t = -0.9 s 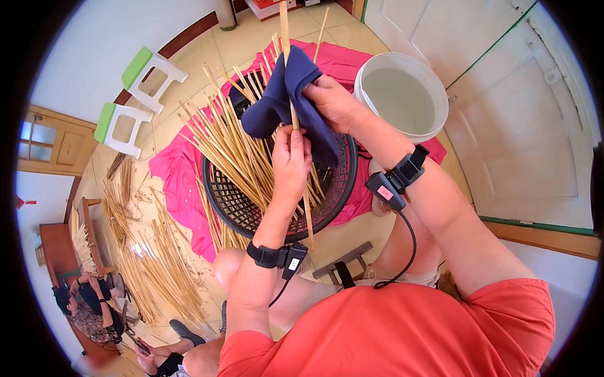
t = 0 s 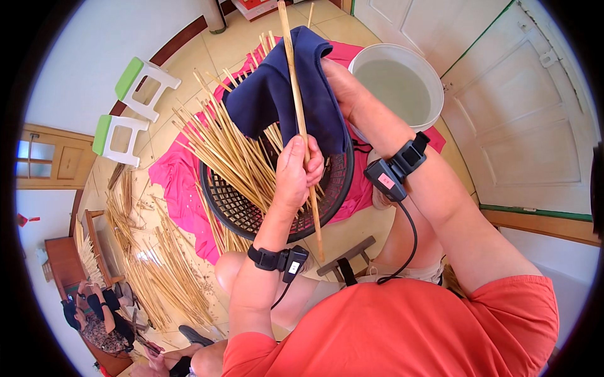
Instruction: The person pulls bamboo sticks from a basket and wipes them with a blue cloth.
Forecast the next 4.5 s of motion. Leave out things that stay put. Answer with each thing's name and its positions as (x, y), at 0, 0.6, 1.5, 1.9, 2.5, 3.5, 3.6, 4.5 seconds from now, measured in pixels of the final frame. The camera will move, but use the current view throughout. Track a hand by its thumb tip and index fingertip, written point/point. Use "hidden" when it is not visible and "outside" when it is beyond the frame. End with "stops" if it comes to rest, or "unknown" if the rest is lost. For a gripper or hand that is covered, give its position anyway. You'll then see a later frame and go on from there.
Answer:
long bamboo stick: (299, 113) (280, 118) (249, 138) (249, 137) (249, 141) (255, 142) (256, 141) (220, 163)
dark blue cloth: (286, 92) (290, 102) (284, 160) (280, 156) (280, 162) (284, 163) (284, 163) (293, 180)
left hand: (299, 136)/(313, 148) (275, 125)/(293, 125) (226, 116)/(231, 111) (230, 116)/(237, 105) (232, 114)/(231, 120) (230, 114)/(236, 106) (229, 113)/(235, 106) (157, 147)/(157, 146)
right hand: (302, 54)/(286, 65) (294, 71)/(282, 78) (273, 139)/(270, 145) (269, 142)/(265, 149) (268, 142)/(265, 152) (269, 143)/(267, 153) (269, 143)/(267, 153) (284, 173)/(289, 178)

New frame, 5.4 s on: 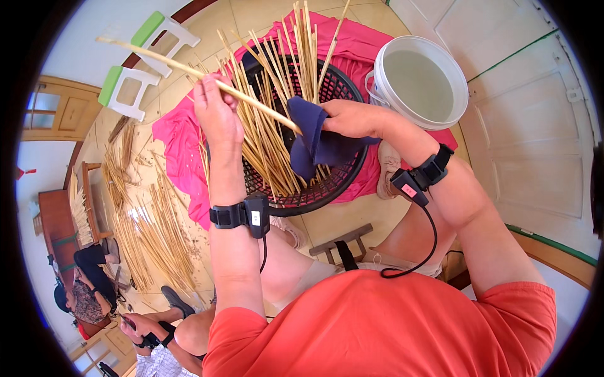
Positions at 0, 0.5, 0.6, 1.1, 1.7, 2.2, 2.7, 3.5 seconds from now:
long bamboo stick: (208, 78) (274, 95) (281, 88) (300, 88) (306, 76) (336, 78) (332, 85) (317, 83)
dark blue cloth: (316, 138) (316, 87) (316, 86) (316, 90) (312, 84) (332, 57) (344, 54) (323, 78)
left hand: (204, 77)/(216, 79) (268, 79)/(278, 88) (279, 80)/(289, 88) (304, 92)/(304, 93) (304, 102)/(302, 93) (326, 111)/(323, 102) (324, 113)/(318, 107) (315, 103)/(299, 77)
right hand: (315, 127)/(312, 129) (321, 70)/(308, 73) (319, 70)/(305, 73) (312, 77)/(302, 75) (311, 71)/(303, 70) (358, 24)/(346, 22) (354, 32)/(343, 32) (331, 56)/(321, 54)

